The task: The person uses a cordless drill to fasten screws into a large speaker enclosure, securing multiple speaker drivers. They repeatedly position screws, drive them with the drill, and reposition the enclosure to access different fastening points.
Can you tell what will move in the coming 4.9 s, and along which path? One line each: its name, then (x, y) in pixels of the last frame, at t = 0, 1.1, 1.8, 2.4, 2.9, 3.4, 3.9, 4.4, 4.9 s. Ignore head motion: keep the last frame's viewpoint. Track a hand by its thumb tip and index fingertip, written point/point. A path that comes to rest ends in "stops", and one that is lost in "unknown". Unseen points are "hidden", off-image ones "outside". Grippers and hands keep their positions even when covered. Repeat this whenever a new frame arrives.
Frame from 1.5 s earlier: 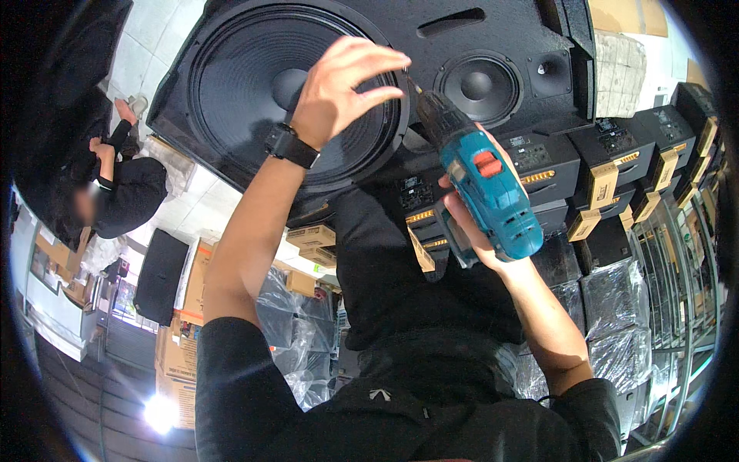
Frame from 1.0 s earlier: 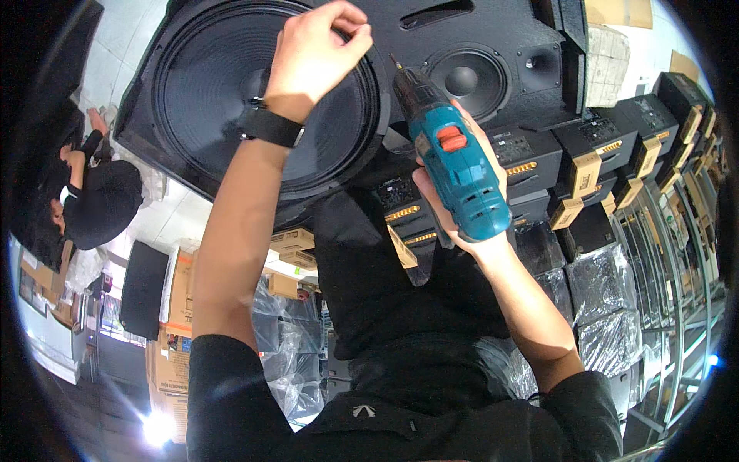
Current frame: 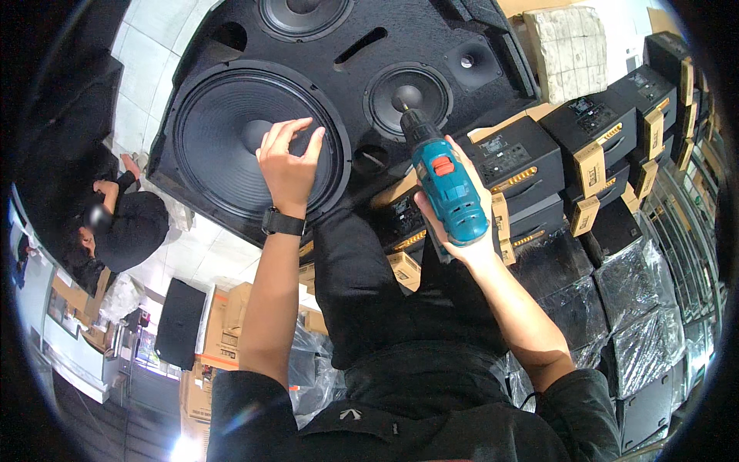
teal cordless drill: (445, 182) (381, 297) (394, 142) (400, 129) (422, 104) (419, 94) (470, 65) (540, 80) (519, 74)
left hand: (321, 131)/(310, 123) (404, 254)/(396, 227) (369, 173)/(376, 166) (381, 203)/(378, 190) (358, 214)/(363, 202) (374, 207)/(379, 198) (451, 221)/(453, 221) (460, 220)/(469, 224) (453, 212)/(463, 220)
right hand: (413, 199)/(450, 137) (411, 271)/(399, 212) (384, 152)/(399, 85) (398, 138)/(413, 71) (434, 122)/(436, 68) (449, 104)/(441, 95) (499, 106)/(497, 100) (561, 111)/(536, 119) (542, 92)/(521, 114)

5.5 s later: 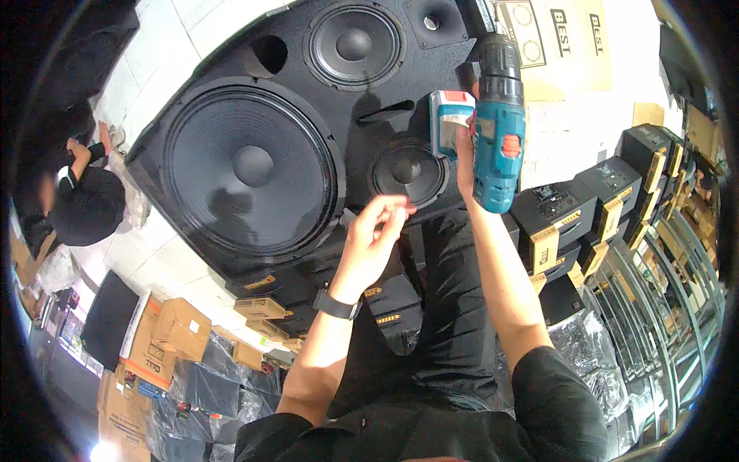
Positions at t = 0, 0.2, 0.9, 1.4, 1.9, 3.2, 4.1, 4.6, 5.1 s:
left hand: (402, 213)/(406, 204) (395, 173)/(390, 160) (403, 129)/(379, 116) (332, 135)/(330, 126) (359, 115)/(359, 102) (480, 192)/(495, 181) (483, 205)/(498, 197) (485, 195)/(497, 189) (483, 193)/(497, 190)
right hand: (453, 129)/(506, 97) (453, 124)/(491, 98) (490, 193)/(509, 165) (500, 263)/(502, 251) (455, 311)/(456, 302) (450, 205)/(456, 196) (426, 186)/(435, 174) (454, 191)/(454, 189) (444, 179)/(445, 176)

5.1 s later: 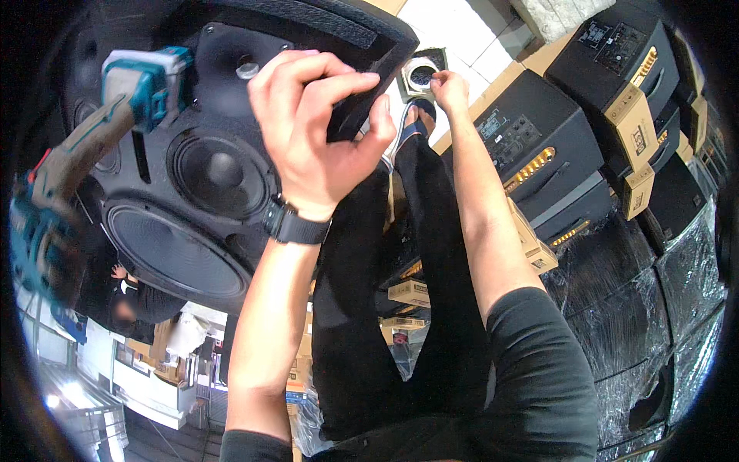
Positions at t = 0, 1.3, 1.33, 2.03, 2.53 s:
left hand: (367, 101)/(365, 80) (273, 366)/(261, 348) (272, 355)/(261, 338) (193, 230)/(187, 232) (205, 164)/(201, 169)

